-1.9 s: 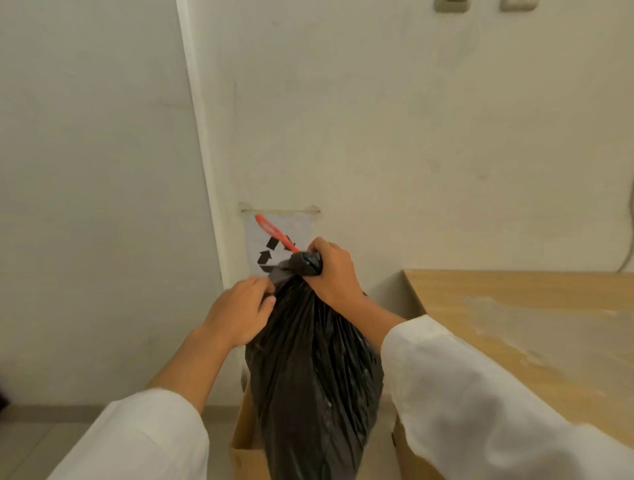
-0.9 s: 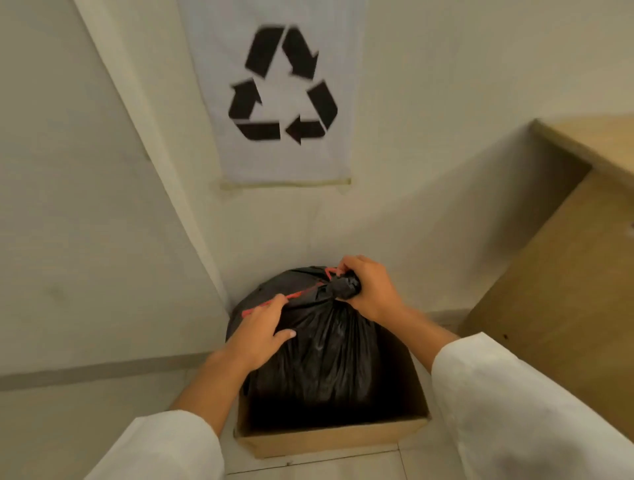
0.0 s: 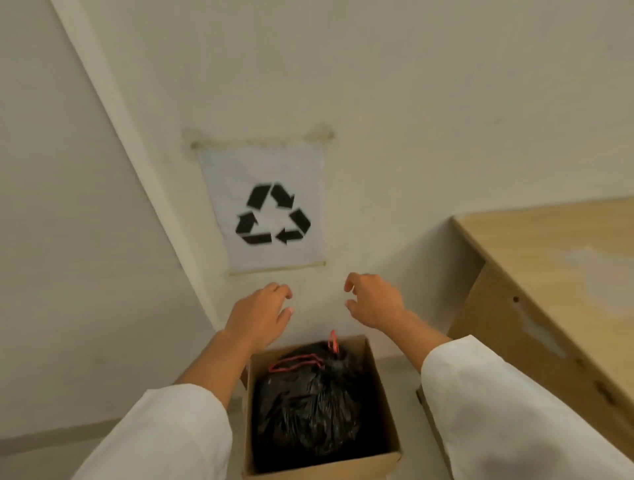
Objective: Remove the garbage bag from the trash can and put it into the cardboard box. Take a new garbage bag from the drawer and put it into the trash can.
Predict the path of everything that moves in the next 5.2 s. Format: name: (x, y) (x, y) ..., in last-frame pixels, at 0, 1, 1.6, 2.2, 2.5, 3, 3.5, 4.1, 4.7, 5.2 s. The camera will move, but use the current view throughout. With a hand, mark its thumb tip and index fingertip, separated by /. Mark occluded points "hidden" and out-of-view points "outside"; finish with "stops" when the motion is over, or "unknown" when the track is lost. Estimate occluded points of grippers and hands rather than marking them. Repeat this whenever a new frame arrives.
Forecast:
left hand: (292, 302)/(292, 290) outside outside outside outside outside outside outside outside outside
right hand: (349, 295)/(346, 284) outside outside outside outside outside outside outside outside outside

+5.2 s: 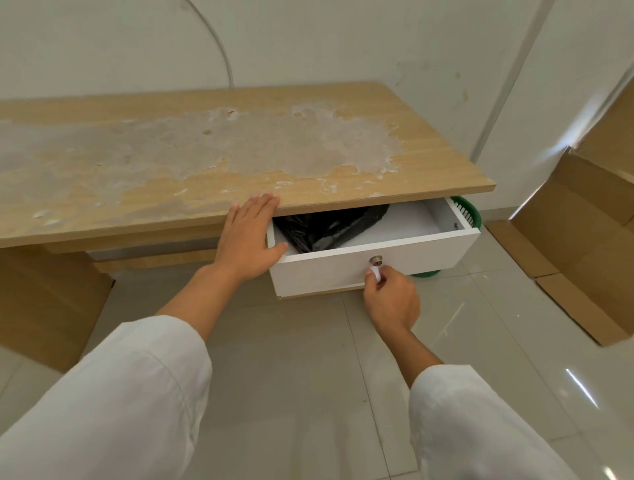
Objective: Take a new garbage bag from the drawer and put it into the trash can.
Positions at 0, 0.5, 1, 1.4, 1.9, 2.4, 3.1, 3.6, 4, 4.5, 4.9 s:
white desk drawer: (373, 249) (379, 258) (383, 265) (383, 265) (383, 265) (359, 254) (346, 244) (317, 223) (319, 215) hidden hidden
empty black garbage bag: (327, 228) (327, 228) (327, 228) (318, 224) (361, 224) (415, 277) (386, 250) (369, 225) (364, 219) (405, 217) (605, 127)
left hand: (285, 237)/(277, 191) (291, 235)/(274, 195) (288, 224)/(284, 188) (272, 220)/(280, 190) (328, 281)/(298, 198) (313, 268)/(300, 283) (294, 304)/(296, 259) (295, 263)/(288, 226) (294, 252)/(287, 220) (361, 240)/(361, 196) (520, 123)/(508, 131)
right hand: (374, 266)/(374, 282) (382, 282)/(387, 301) (362, 245)/(339, 236) (339, 235)/(330, 236) (387, 228)/(377, 225) (425, 309)/(424, 294) (382, 293)/(395, 247) (364, 246)/(371, 217) (357, 236)/(365, 210) (424, 229)/(420, 221) (595, 119)/(623, 110)

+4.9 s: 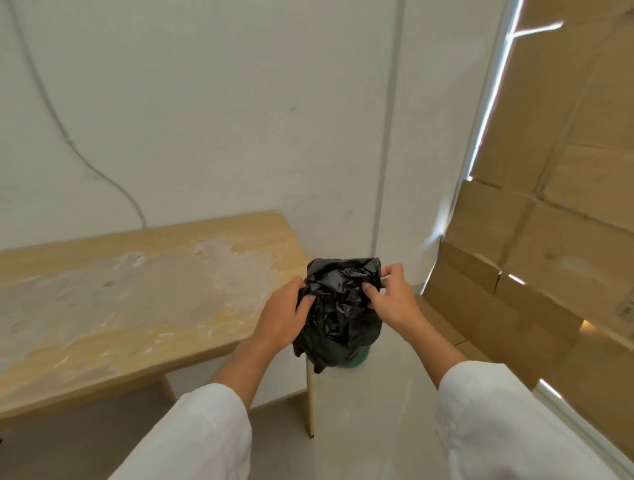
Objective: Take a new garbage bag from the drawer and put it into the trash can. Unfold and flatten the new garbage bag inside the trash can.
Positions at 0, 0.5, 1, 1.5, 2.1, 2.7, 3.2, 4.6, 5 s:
empty black garbage bag: (339, 309) (401, 226) (390, 215) (370, 272) (352, 292) (352, 307) (356, 296) stops
left hand: (313, 292)/(309, 296) (401, 203)/(380, 206) (364, 196)/(358, 188) (334, 262)/(337, 270) (321, 285)/(321, 283) (331, 285)/(334, 285) (338, 278)/(339, 275) (353, 300)/(351, 296) (343, 280)/(344, 284)
right hand: (361, 282)/(376, 275) (421, 219)/(417, 216) (416, 211)/(409, 200) (387, 261)/(384, 261) (374, 273)/(373, 270) (360, 311)/(354, 299) (363, 279)/(372, 277) (366, 276)/(364, 277) (368, 291)/(364, 270)

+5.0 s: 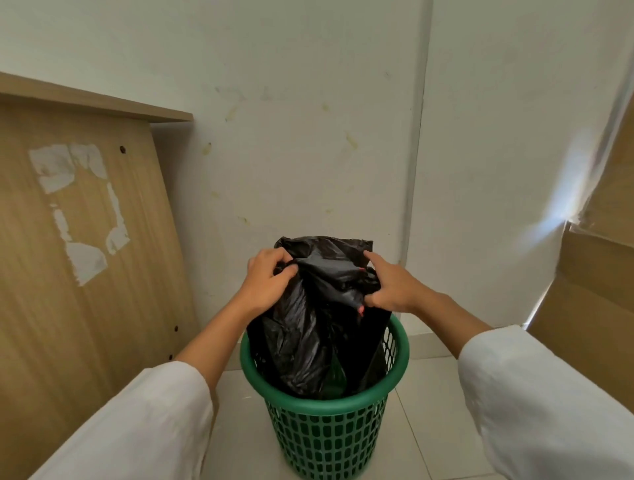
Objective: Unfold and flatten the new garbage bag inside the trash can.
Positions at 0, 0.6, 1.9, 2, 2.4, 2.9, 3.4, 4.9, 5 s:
empty black garbage bag: (319, 312) (324, 337) (326, 341) (326, 345) (325, 343) (325, 338) (327, 338) (325, 343) (328, 345)
left hand: (293, 263)/(290, 272) (294, 354)/(302, 298) (301, 294)/(297, 293) (293, 291)/(290, 302) (296, 296)/(283, 294) (279, 309)/(278, 307) (249, 352)/(256, 341) (265, 388)/(286, 381) (264, 394)/(292, 363)
right hand: (359, 303)/(362, 255) (353, 335)/(347, 329) (341, 285)/(340, 288) (342, 287)/(345, 297) (341, 285)/(350, 290) (351, 303)/(347, 295) (392, 326)/(391, 323) (393, 374)/(390, 369) (415, 380)/(396, 371)

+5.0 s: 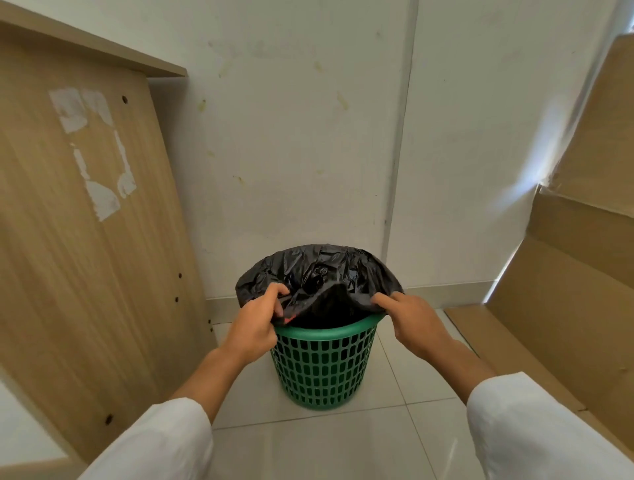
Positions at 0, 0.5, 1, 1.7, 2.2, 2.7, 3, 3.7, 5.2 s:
empty black garbage bag: (319, 284) (324, 297) (321, 299) (323, 303) (320, 304) (320, 296) stops
left hand: (263, 324)/(287, 299) (291, 330)/(271, 347) (267, 304)/(273, 293) (285, 301)/(284, 290) (284, 300)/(280, 285) (274, 299)/(247, 288) (247, 281)/(243, 288) (246, 300)/(259, 300) (301, 345)/(299, 343)
right hand: (393, 313)/(377, 306) (375, 319)/(387, 340) (400, 292)/(397, 295) (395, 271)/(394, 278) (398, 278)/(397, 277) (381, 295)/(393, 299) (381, 296)/(393, 301) (382, 294)/(393, 299) (322, 357)/(348, 340)

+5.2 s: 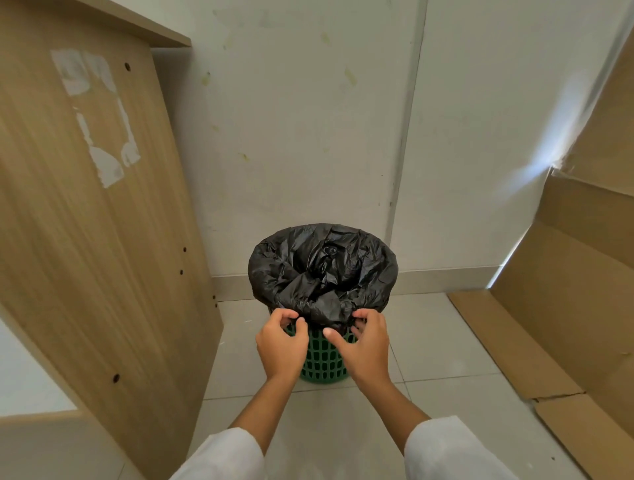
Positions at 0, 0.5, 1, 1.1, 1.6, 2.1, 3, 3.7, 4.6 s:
green plastic mesh trash can: (323, 348) (323, 348) (323, 348) (323, 348) (323, 348) (323, 348) (329, 334) (330, 339) (325, 311)
left hand: (302, 318)/(299, 316) (307, 316)/(297, 301) (326, 318)/(331, 300) (332, 317)/(330, 304) (324, 316)/(328, 304) (319, 314)/(327, 303) (325, 308)/(331, 298) (323, 313)/(331, 303) (319, 304)/(323, 297)
right hand: (322, 329)/(347, 315) (356, 328)/(368, 318) (358, 321)/(362, 309) (357, 317)/(362, 310) (361, 316)/(366, 312) (366, 313)/(365, 309) (363, 292)/(355, 301) (355, 295)/(363, 302) (371, 330)/(383, 323)

